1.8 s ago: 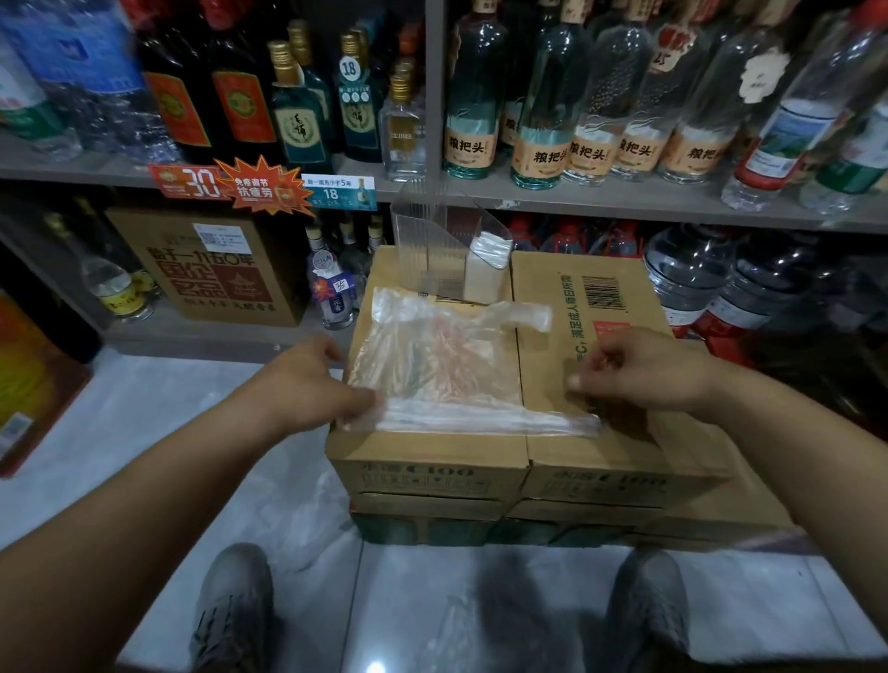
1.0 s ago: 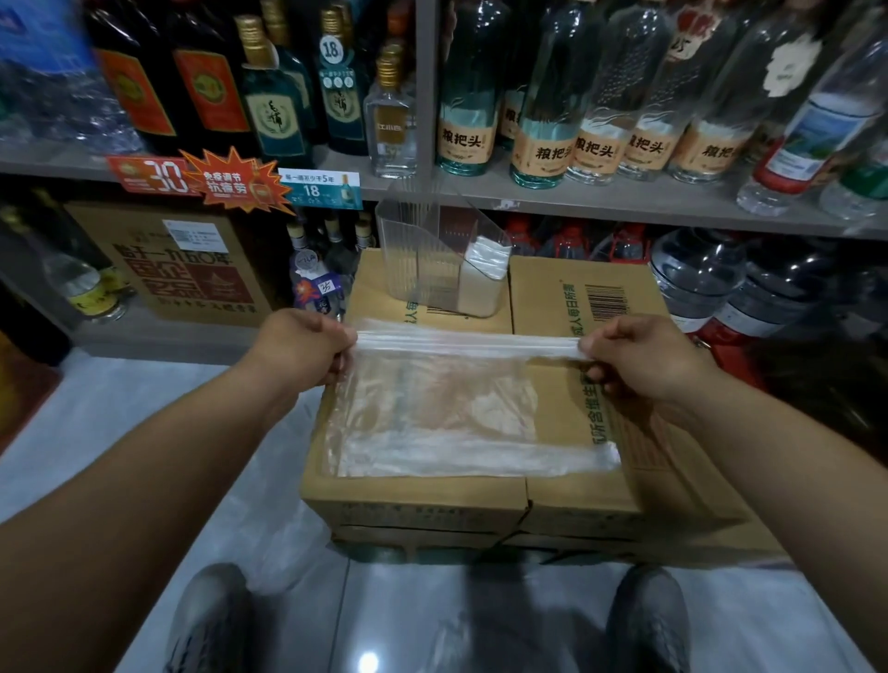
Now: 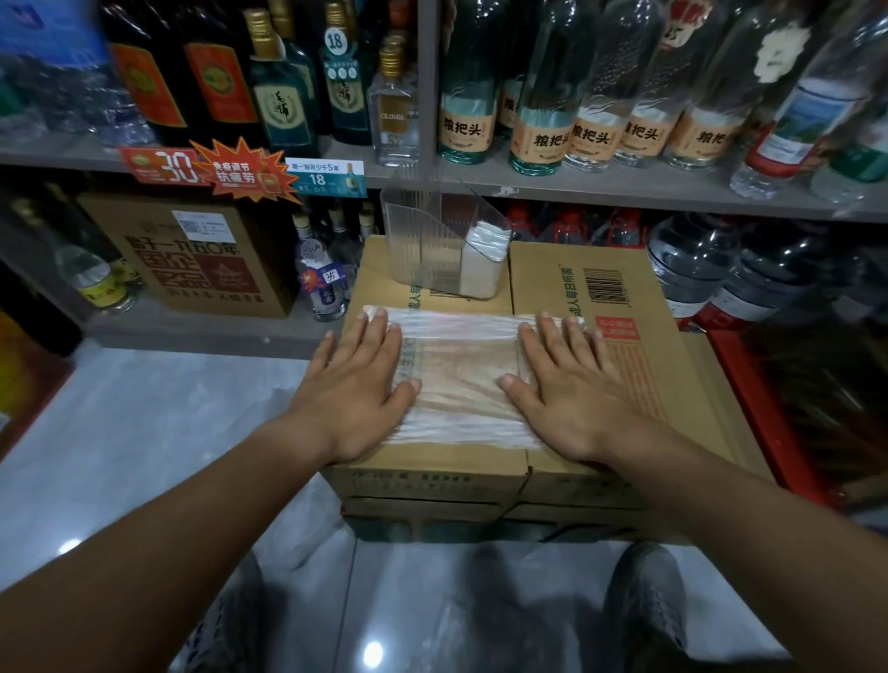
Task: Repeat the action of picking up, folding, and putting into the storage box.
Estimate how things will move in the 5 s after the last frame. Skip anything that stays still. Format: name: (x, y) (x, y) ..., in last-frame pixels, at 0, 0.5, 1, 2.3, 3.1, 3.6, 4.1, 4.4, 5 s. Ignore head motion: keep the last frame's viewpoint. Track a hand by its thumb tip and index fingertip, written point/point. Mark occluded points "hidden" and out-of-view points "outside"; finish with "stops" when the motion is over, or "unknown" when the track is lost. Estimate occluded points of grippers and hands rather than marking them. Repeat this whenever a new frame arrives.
translucent white plastic bag: (458, 377) (447, 374) (438, 372) (431, 348) (436, 391) (449, 393) (440, 380) (443, 376) (429, 380)
left hand: (413, 374)/(394, 316) (426, 412)/(417, 399) (412, 434)/(415, 428) (379, 344)/(359, 301) (414, 410)/(407, 346) (415, 410)/(419, 349) (387, 374)/(385, 387) (370, 361)/(353, 381) (420, 402)/(416, 343)
right hand: (505, 372)/(526, 317) (468, 456)/(471, 440) (459, 452)/(468, 436) (469, 322)/(463, 325) (453, 414)/(462, 352) (477, 428)/(479, 429) (480, 403)/(491, 389) (504, 357)/(510, 365) (432, 410)/(432, 351)

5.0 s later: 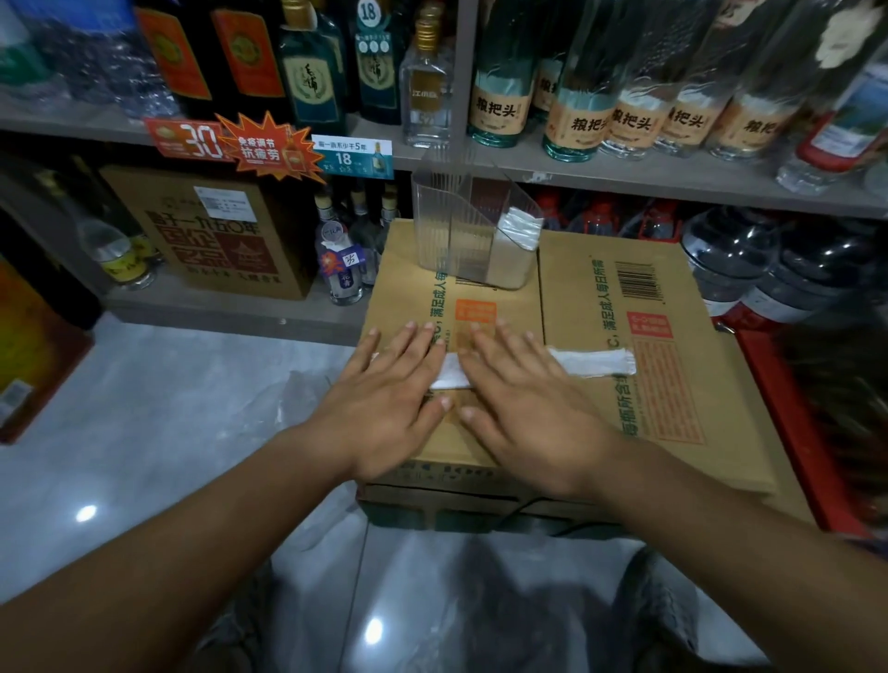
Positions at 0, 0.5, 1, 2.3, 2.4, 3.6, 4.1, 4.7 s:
translucent white plastic bag: (455, 370) (476, 379) (458, 408) (454, 391) (449, 394) (454, 396) (461, 386) (462, 392)
left hand: (446, 393)/(441, 331) (429, 424)/(415, 349) (371, 463)/(390, 442) (448, 420)/(443, 369) (440, 418)/(441, 369) (425, 444)/(432, 420) (433, 446)/(438, 415) (448, 425)/(454, 400)
right hand: (459, 402)/(458, 341) (500, 419)/(504, 349) (443, 484)/(443, 434) (473, 334)/(476, 333) (467, 342)/(467, 338) (447, 470)/(456, 425) (456, 436)/(457, 430) (481, 407)/(479, 418)

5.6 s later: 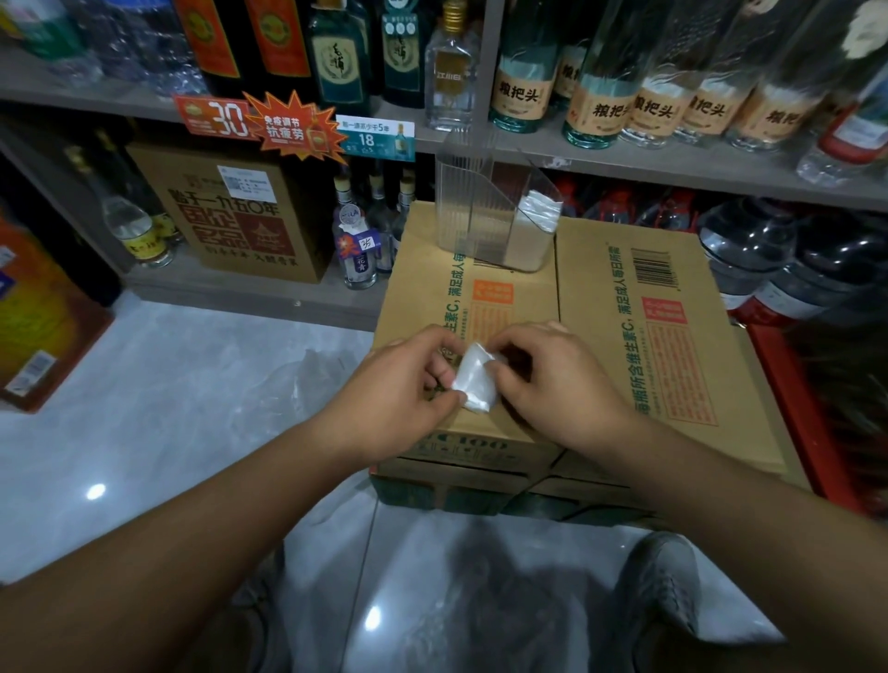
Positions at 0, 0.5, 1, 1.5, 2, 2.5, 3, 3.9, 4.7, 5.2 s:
translucent white plastic bag: (475, 377) (474, 392) (466, 417) (480, 406) (531, 281) (561, 166) (543, 189) (535, 194) (528, 210) (527, 204)
left hand: (464, 396)/(467, 356) (461, 408)/(465, 365) (447, 436)/(462, 389) (473, 417)/(478, 372) (505, 337)/(513, 319) (494, 164)/(433, 152) (464, 149)/(452, 153) (466, 150)/(454, 154) stops
right hand: (493, 364)/(484, 350) (496, 367)/(489, 362) (489, 402)/(472, 402) (494, 412)/(479, 404) (541, 280)/(535, 278) (573, 169)/(570, 163) (546, 200)/(545, 201) (535, 187)/(539, 203) (527, 201)/(537, 218) (519, 202)/(525, 221)

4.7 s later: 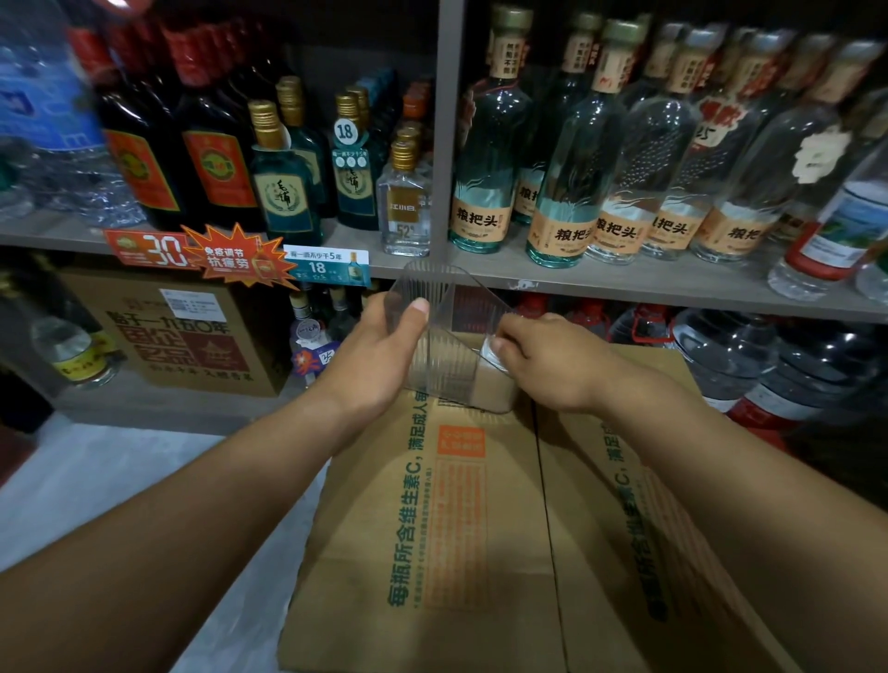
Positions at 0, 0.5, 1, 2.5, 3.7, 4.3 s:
translucent white plastic bag: (494, 348) (492, 345) (499, 347) (510, 339) stops
left hand: (419, 295)/(416, 291) (421, 296)/(415, 292) (419, 295)/(414, 292) (406, 660)/outside outside outside
right hand: (492, 338)/(506, 353) (482, 347)/(492, 356) (478, 392)/(496, 343) outside outside outside

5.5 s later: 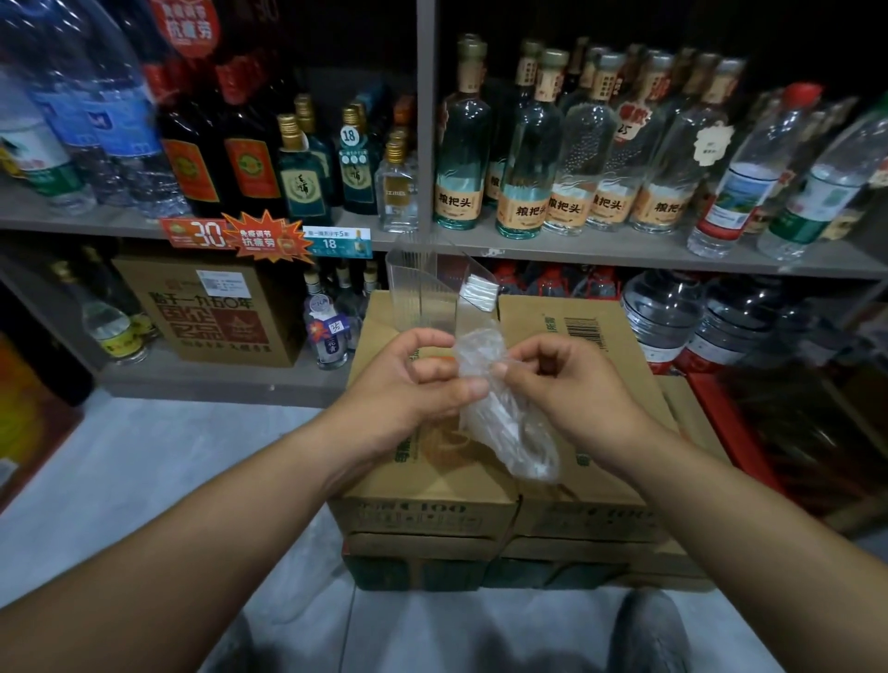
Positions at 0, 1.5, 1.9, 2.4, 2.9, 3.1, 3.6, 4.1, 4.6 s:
translucent white plastic bag: (502, 405) (516, 423) (451, 392) (442, 387) (443, 387) (441, 393) (450, 413) (453, 409) (452, 394)
left hand: (483, 391)/(463, 350) (451, 434)/(444, 433) (401, 408)/(393, 411) (393, 403)/(384, 409) (383, 409)/(375, 414) (370, 413)/(359, 420) (365, 406)/(355, 398) (407, 372)/(395, 372) (388, 345)/(395, 357)
right hand: (493, 369)/(500, 371) (508, 324)/(524, 336) (500, 417)/(502, 415) (509, 466)/(515, 468) (517, 471)/(520, 468) (561, 461)/(560, 444) (558, 410)/(581, 411) (531, 349)/(531, 354) (578, 344)/(574, 347)

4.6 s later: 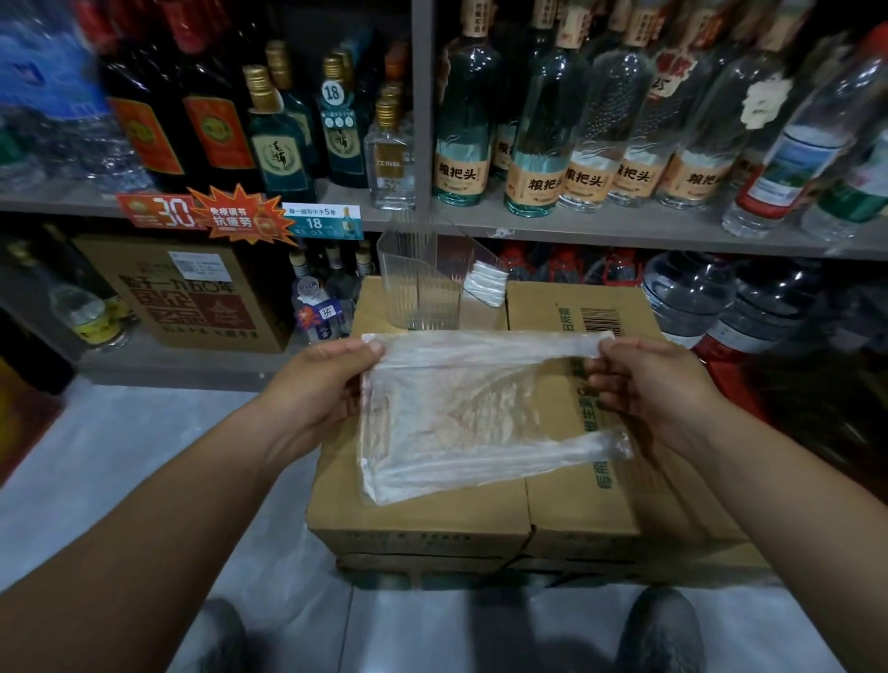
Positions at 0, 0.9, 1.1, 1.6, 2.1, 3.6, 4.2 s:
translucent white plastic bag: (455, 412) (462, 430) (477, 432) (444, 429) (470, 428) (462, 417) (443, 410)
left hand: (381, 349)/(390, 359) (423, 406)/(411, 370) (419, 406)/(409, 355) (416, 440)/(406, 384) (411, 451)/(402, 379) (410, 463)/(417, 463) (399, 402)/(374, 386)
right hand: (599, 345)/(595, 349) (499, 392)/(512, 351) (545, 389)/(565, 349) (475, 431)/(479, 373) (536, 447)/(549, 387) (501, 480)/(500, 471) (484, 380)/(484, 388)

